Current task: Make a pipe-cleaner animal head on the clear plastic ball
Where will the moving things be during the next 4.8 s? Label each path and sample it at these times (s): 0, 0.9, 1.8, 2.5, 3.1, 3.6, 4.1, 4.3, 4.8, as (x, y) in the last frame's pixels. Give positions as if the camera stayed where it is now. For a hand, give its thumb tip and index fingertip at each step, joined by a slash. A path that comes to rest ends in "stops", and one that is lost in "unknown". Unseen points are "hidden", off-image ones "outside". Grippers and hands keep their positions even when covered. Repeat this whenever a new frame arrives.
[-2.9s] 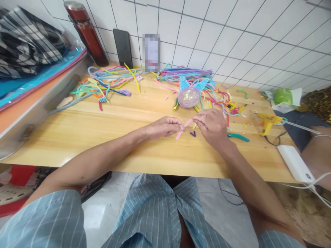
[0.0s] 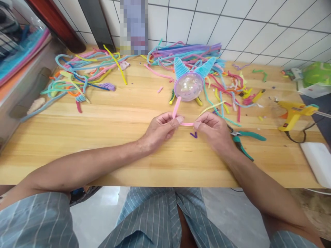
short pink pipe cleaner: (181, 123) (188, 128) (188, 136) (187, 137) (183, 137) (184, 136) (185, 144) (188, 149) (183, 149)
small dark purple V-shaped pipe cleaner piece: (194, 135) (194, 135) (194, 135) (194, 135) (194, 135) (193, 134) (199, 127) stops
left hand: (188, 117)/(182, 121) (185, 119)/(184, 116) (188, 127)/(189, 127) (188, 127)/(188, 129) (182, 122)/(178, 126) (181, 123)/(178, 126) (186, 130)/(180, 134) (192, 135)/(185, 138) (188, 133)/(188, 135)
right hand: (191, 122)/(197, 125) (193, 120)/(199, 117) (187, 125)/(188, 125) (186, 126)/(187, 127) (195, 119)/(196, 117) (193, 134)/(193, 134) (204, 139)/(203, 133) (189, 140)/(190, 139) (235, 143)/(243, 130)

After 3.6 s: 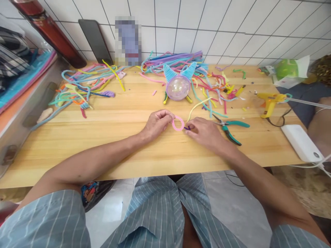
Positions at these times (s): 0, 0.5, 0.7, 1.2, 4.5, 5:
short pink pipe cleaner: (178, 128) (179, 135) (182, 139) (179, 141) (175, 119) (176, 122)
yellow hot glue gun: (272, 102) (272, 102) (272, 102) (272, 102) (212, 110) (206, 111)
small dark purple V-shaped pipe cleaner piece: (187, 128) (191, 120) stops
left hand: (174, 117)/(172, 120) (179, 122)/(175, 127) (184, 125)/(179, 130) (182, 126)/(182, 128) (177, 110)/(178, 114) (177, 110)/(179, 111)
right hand: (187, 128)/(187, 128) (195, 129)/(194, 124) (183, 131)/(184, 130) (225, 132)/(230, 120) (205, 117)/(204, 116) (197, 118)/(196, 117)

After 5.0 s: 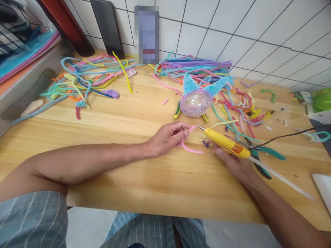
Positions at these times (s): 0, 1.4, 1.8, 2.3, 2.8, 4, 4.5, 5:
yellow hot glue gun: (227, 143) (222, 147) stops

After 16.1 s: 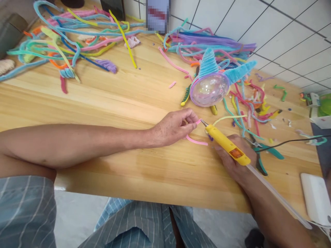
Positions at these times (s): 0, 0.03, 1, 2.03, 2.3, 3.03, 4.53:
short pink pipe cleaner: (188, 138) (188, 138) (189, 138) (189, 137) (191, 136) (194, 138) (199, 139)
yellow hot glue gun: (228, 145) (228, 145) (231, 145) (314, 143) outside (308, 141) (308, 141)
left hand: (198, 125)/(196, 126) (198, 125)/(196, 126) (198, 125)/(196, 126) (199, 125)/(194, 126) (200, 128)/(195, 125) (206, 129)/(196, 124) (208, 129)/(200, 128)
right hand: (215, 143)/(216, 145) (215, 143)/(216, 145) (217, 145)/(219, 145) (276, 136)/(274, 138) (325, 124)/(317, 124) (308, 148)/(312, 160) (209, 128)/(206, 127)

